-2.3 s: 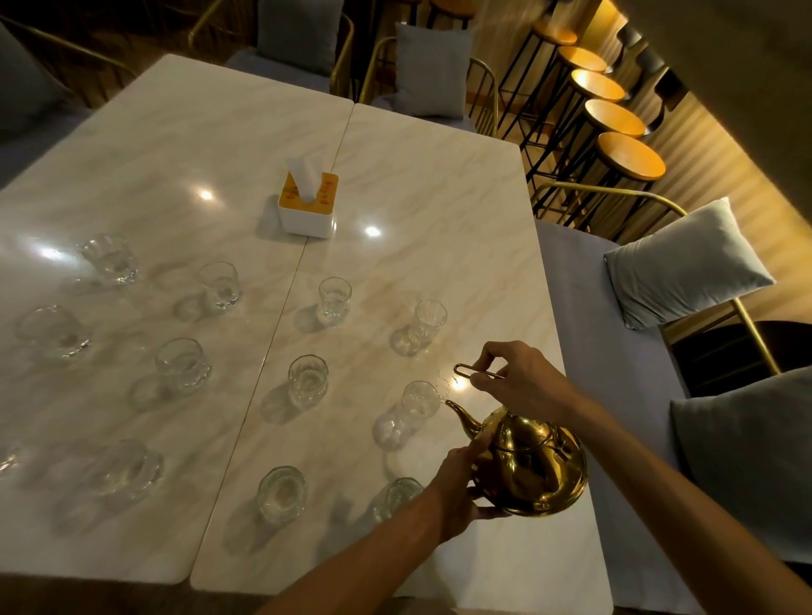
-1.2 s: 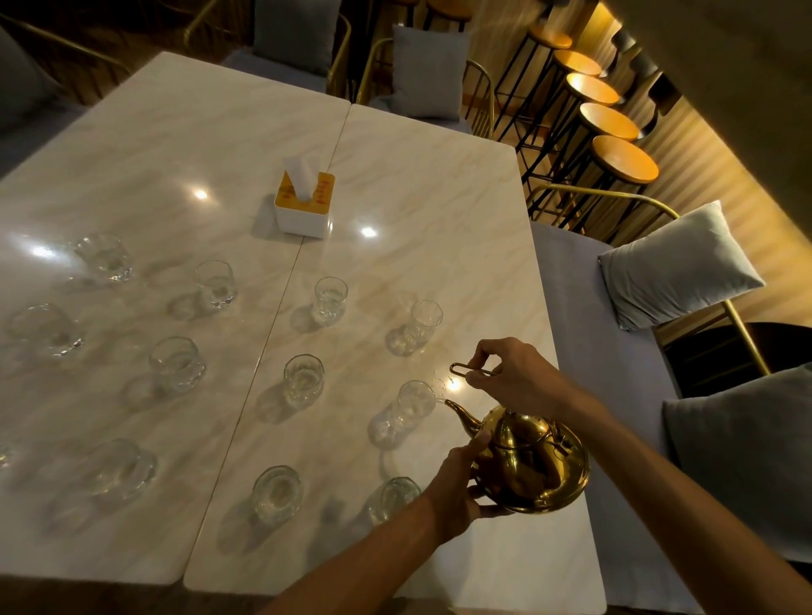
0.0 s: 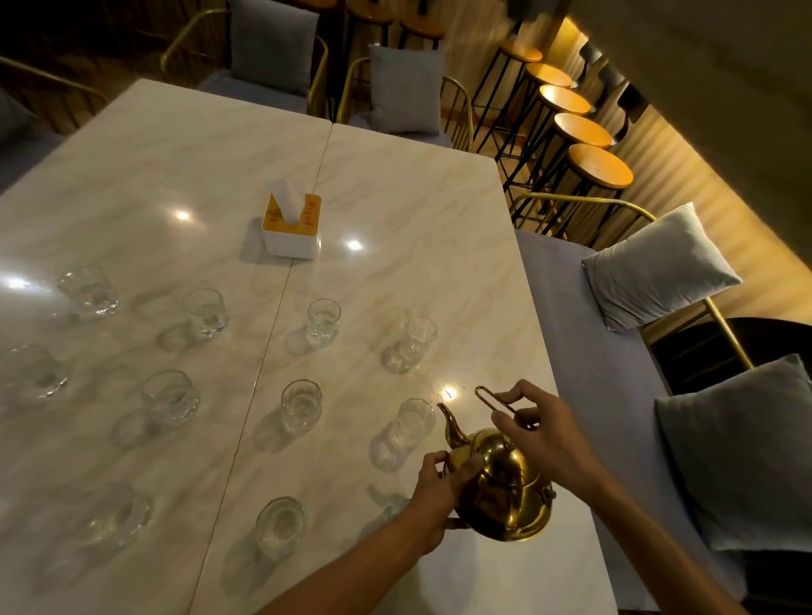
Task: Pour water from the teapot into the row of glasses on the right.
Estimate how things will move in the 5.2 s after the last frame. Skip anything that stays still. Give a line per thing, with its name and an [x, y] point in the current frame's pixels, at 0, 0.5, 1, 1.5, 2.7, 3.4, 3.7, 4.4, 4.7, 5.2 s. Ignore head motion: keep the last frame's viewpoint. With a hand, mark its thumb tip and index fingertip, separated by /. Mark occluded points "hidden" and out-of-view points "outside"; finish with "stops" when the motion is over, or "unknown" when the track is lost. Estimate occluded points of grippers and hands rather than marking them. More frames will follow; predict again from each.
shiny gold teapot: [501, 482] [496, 429] [501, 385] [506, 369] [501, 348] [507, 337] [508, 334] [508, 335] [504, 335] [501, 337]
left hand: [482, 457]/[458, 451] [486, 405]/[453, 389] [492, 362]/[449, 355] [499, 352]/[461, 353] [479, 338]/[474, 360] [480, 331]/[486, 348] [481, 327]/[488, 344] [479, 328]/[485, 344] [476, 328]/[483, 344] [470, 330]/[480, 342]
right hand: [493, 414]/[496, 402] [525, 384]/[518, 353] [529, 326]/[523, 304] [520, 317]/[524, 308] [467, 291]/[463, 284] [461, 282]/[457, 278] [460, 279]/[456, 275] [455, 281]/[451, 276] [451, 283]/[447, 278] [447, 285]/[442, 279]

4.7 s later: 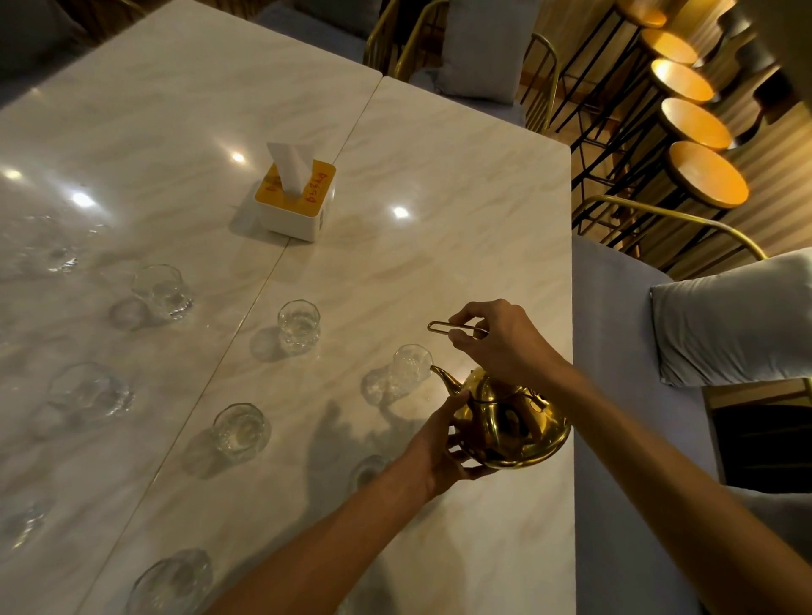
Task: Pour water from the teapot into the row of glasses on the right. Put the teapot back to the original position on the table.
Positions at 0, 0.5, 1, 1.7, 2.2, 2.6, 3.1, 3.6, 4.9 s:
shiny gold teapot: [509, 417] [503, 418] [502, 418] [494, 432] [474, 436] [437, 466] [324, 537] outside outside
left hand: [473, 395]/[481, 412] [465, 394]/[477, 410] [465, 395]/[477, 411] [461, 406]/[468, 419] [458, 406]/[431, 394] [433, 434]/[400, 396] [321, 513]/[303, 436] [103, 576]/[105, 507] outside
right hand: [451, 329]/[450, 318] [444, 331]/[443, 318] [443, 332]/[442, 318] [463, 343]/[461, 328] [498, 377]/[502, 353] [487, 411]/[480, 412] [379, 486]/[360, 507] [109, 544]/[96, 571] outside

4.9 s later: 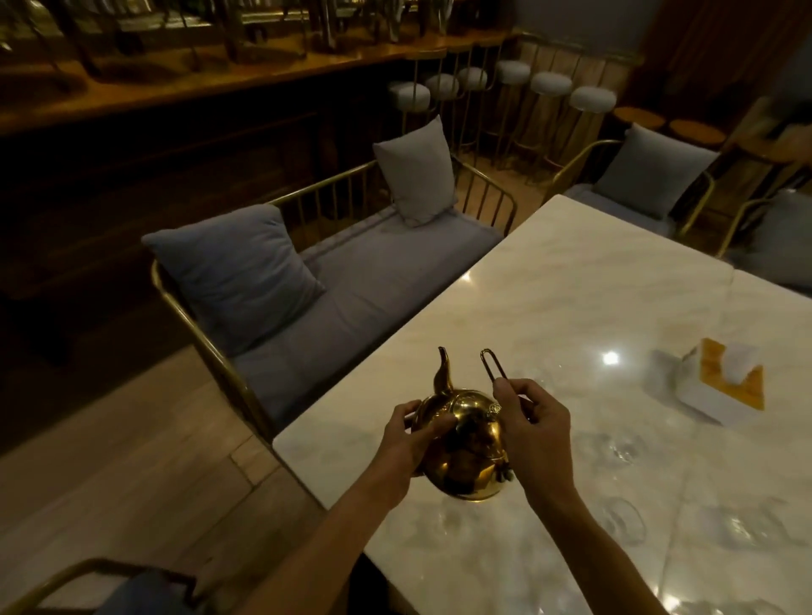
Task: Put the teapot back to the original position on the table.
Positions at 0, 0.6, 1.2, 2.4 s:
shiny gold teapot: [463, 441] [418, 371] [389, 364] [408, 366]
left hand: [453, 415]/[428, 399] [418, 356]/[407, 354] [397, 364]/[398, 370] [407, 368]/[412, 366]
right hand: [501, 384]/[489, 394] [449, 331]/[441, 333] [417, 343]/[406, 339] [436, 351]/[424, 351]

